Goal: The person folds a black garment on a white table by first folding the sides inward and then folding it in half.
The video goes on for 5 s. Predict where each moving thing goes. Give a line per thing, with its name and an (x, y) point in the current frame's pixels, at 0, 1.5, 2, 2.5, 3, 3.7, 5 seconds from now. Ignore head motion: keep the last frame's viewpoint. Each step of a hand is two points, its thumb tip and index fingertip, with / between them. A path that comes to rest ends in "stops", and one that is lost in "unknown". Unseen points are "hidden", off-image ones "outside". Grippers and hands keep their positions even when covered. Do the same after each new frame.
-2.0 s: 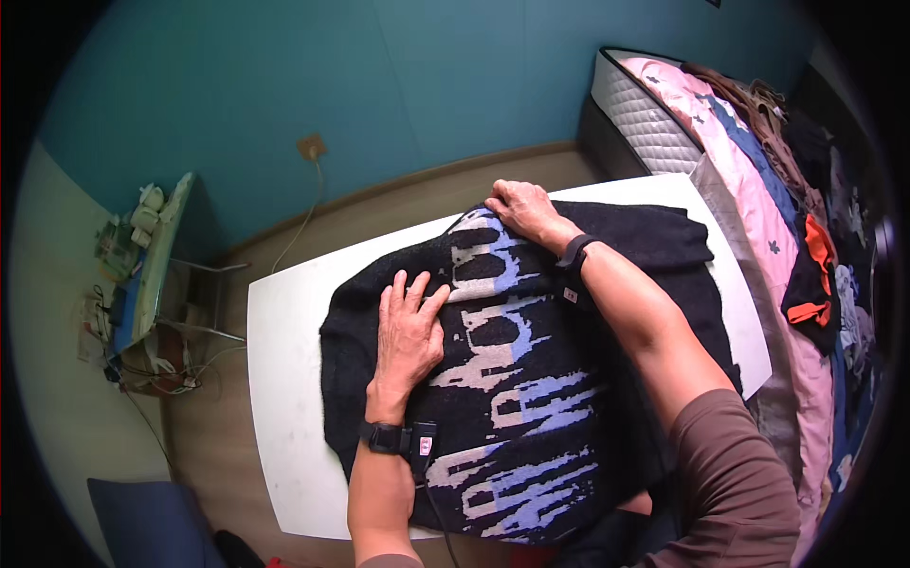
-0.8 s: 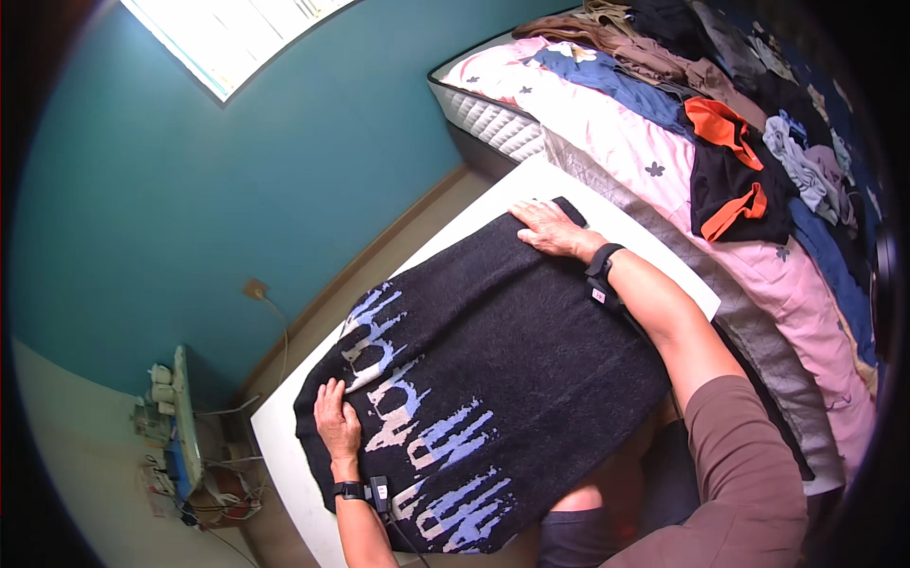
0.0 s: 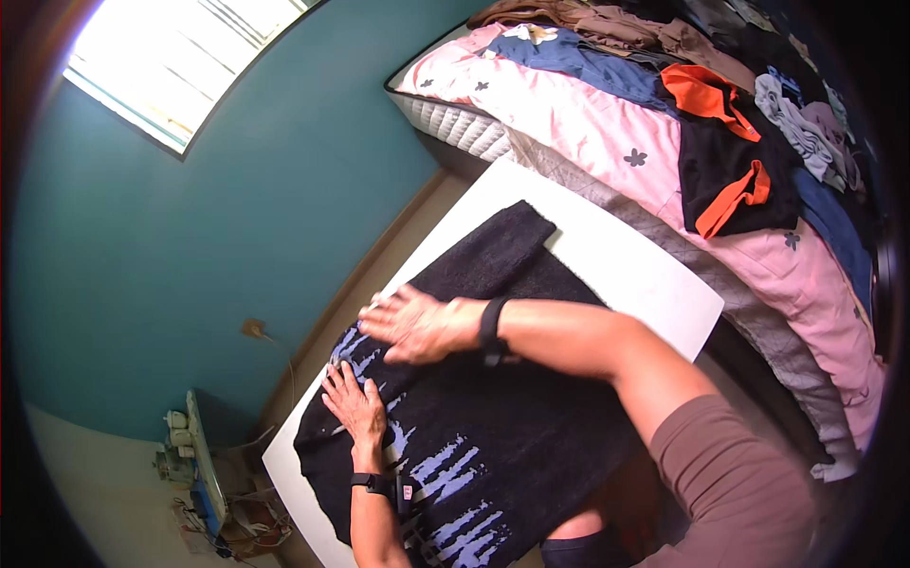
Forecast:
left hand: (370, 383)/(343, 365) (428, 337)/(394, 312) (330, 406)/(305, 399) (338, 401)/(314, 388) (339, 399)/(316, 386) (338, 401)/(316, 387) (336, 406)/(315, 393)
right hand: (391, 358)/(367, 325) (450, 295)/(438, 261) (455, 292)/(443, 257) (465, 285)/(449, 252) (369, 408)/(347, 384) (502, 250)/(495, 213) (388, 394)/(362, 367)

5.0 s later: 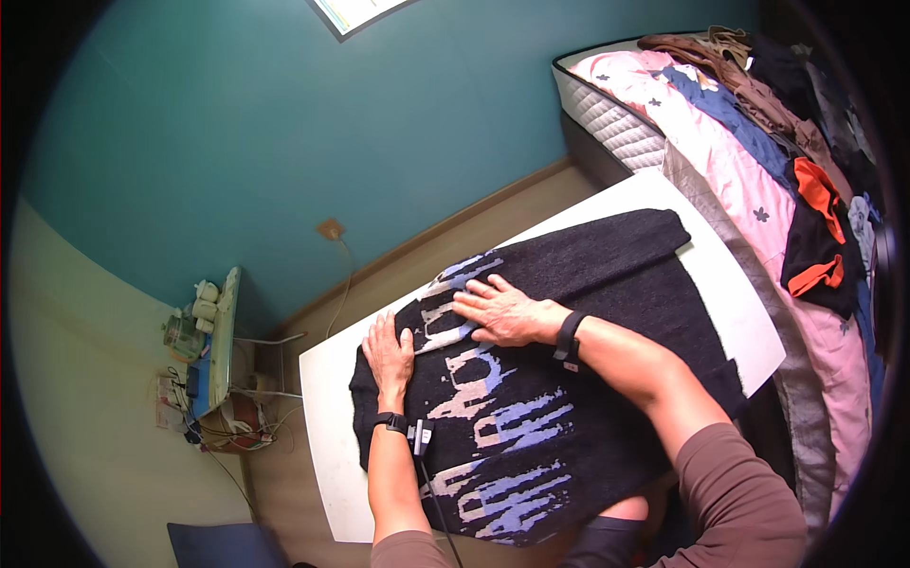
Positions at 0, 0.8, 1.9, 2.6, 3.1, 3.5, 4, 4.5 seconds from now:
right hand: (477, 336)/(459, 302) (613, 248)/(609, 211) (651, 229)/(655, 203) stops

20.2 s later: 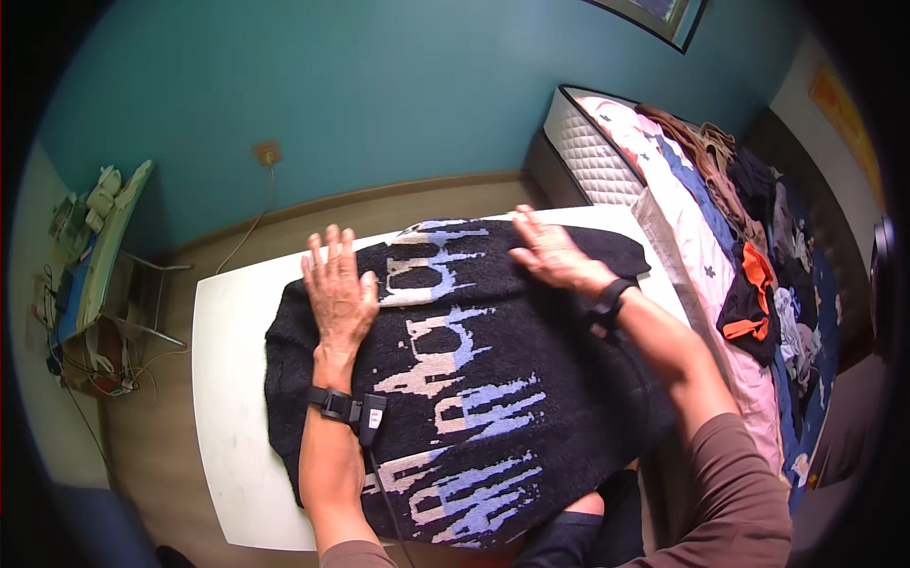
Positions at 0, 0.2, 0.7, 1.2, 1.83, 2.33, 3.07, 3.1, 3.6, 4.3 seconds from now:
left hand: (370, 276)/(350, 234) (406, 298)/(394, 257) stops
right hand: (518, 255)/(517, 216) (426, 290)/(411, 251) (593, 255)/(596, 228) (548, 256)/(550, 219) (573, 255)/(573, 225) (572, 251)/(579, 219) (590, 252)/(594, 225) (600, 252)/(604, 226) (587, 249)/(589, 215) (580, 258)/(579, 228)

